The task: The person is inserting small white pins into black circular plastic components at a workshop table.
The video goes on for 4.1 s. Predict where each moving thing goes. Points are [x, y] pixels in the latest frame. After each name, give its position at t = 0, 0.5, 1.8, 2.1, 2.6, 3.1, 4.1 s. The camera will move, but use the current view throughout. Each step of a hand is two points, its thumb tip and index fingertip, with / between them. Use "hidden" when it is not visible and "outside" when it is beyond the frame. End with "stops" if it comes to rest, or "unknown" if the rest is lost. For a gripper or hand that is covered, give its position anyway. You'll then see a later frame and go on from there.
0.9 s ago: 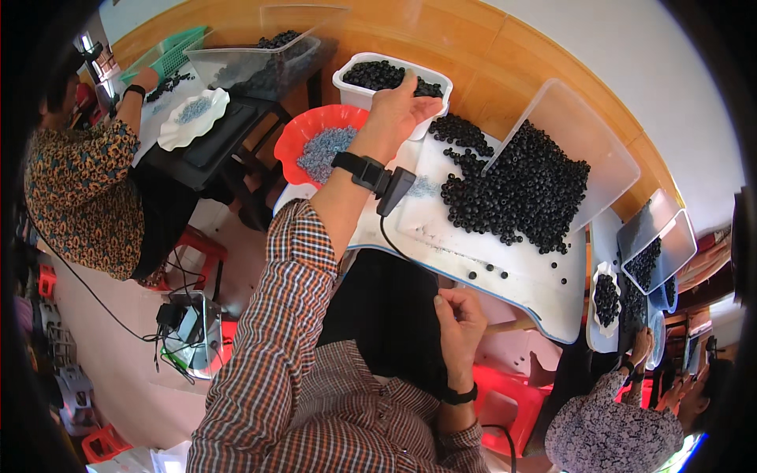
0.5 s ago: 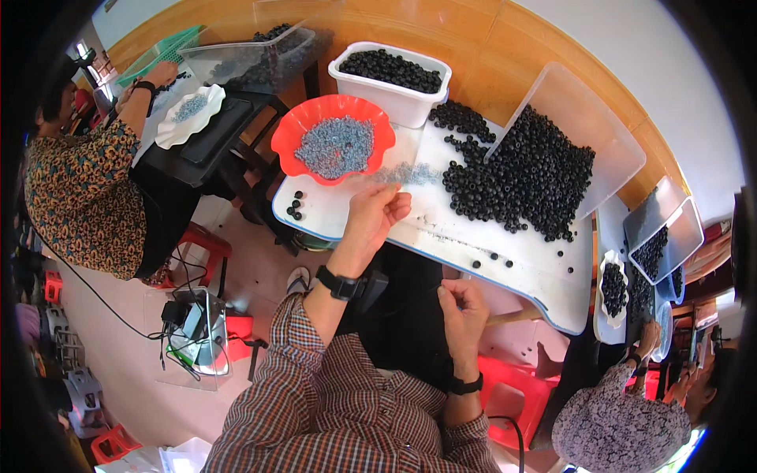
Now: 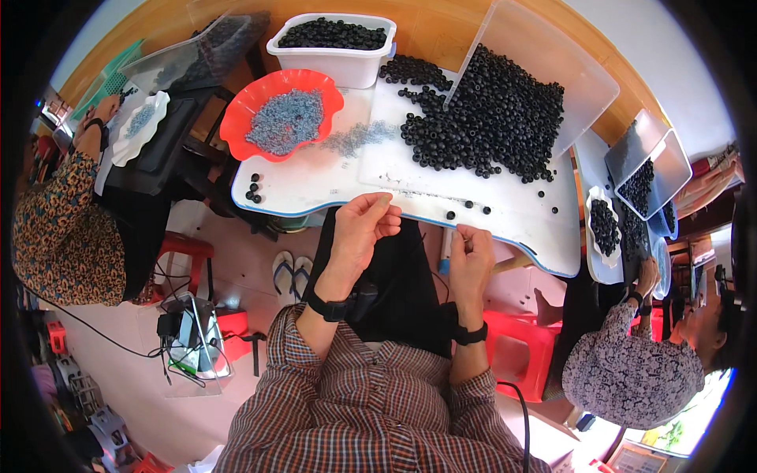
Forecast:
black round plastic component: [451, 215] [451, 215] [404, 226] [401, 226] [395, 226] [389, 223] [376, 217]
left hand: [385, 198]/[390, 198] [400, 221]/[404, 220] [399, 223]/[407, 221] [399, 225]/[406, 225] [394, 223]/[402, 224] [395, 222]/[401, 226] [374, 214]/[385, 213]
right hand: [457, 234]/[460, 231] [450, 218]/[456, 212] [410, 233]/[415, 224] [406, 236]/[413, 230] [409, 233]/[416, 228] [400, 237]/[411, 231] [423, 214]/[430, 212]

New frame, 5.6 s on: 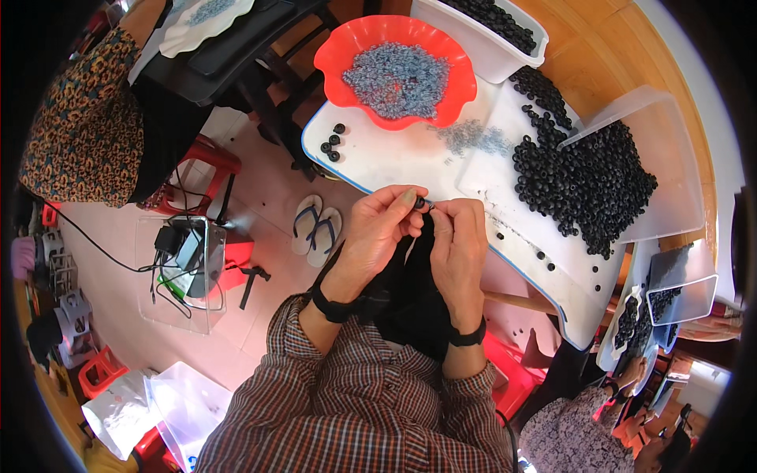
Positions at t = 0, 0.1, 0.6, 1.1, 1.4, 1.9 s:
black round plastic component: [420, 202] [424, 205] [434, 220] [443, 228] [450, 234] [455, 238]
left hand: [408, 193]/[425, 191] [411, 195]/[426, 193] [426, 210]/[439, 209] [435, 220]/[447, 217] [441, 225]/[456, 224] [447, 228]/[460, 227]
right hand: [439, 210]/[446, 207] [439, 214]/[444, 211] [444, 228]/[449, 225] [455, 235]/[459, 236] [462, 239]/[463, 242] [461, 244]/[468, 245]

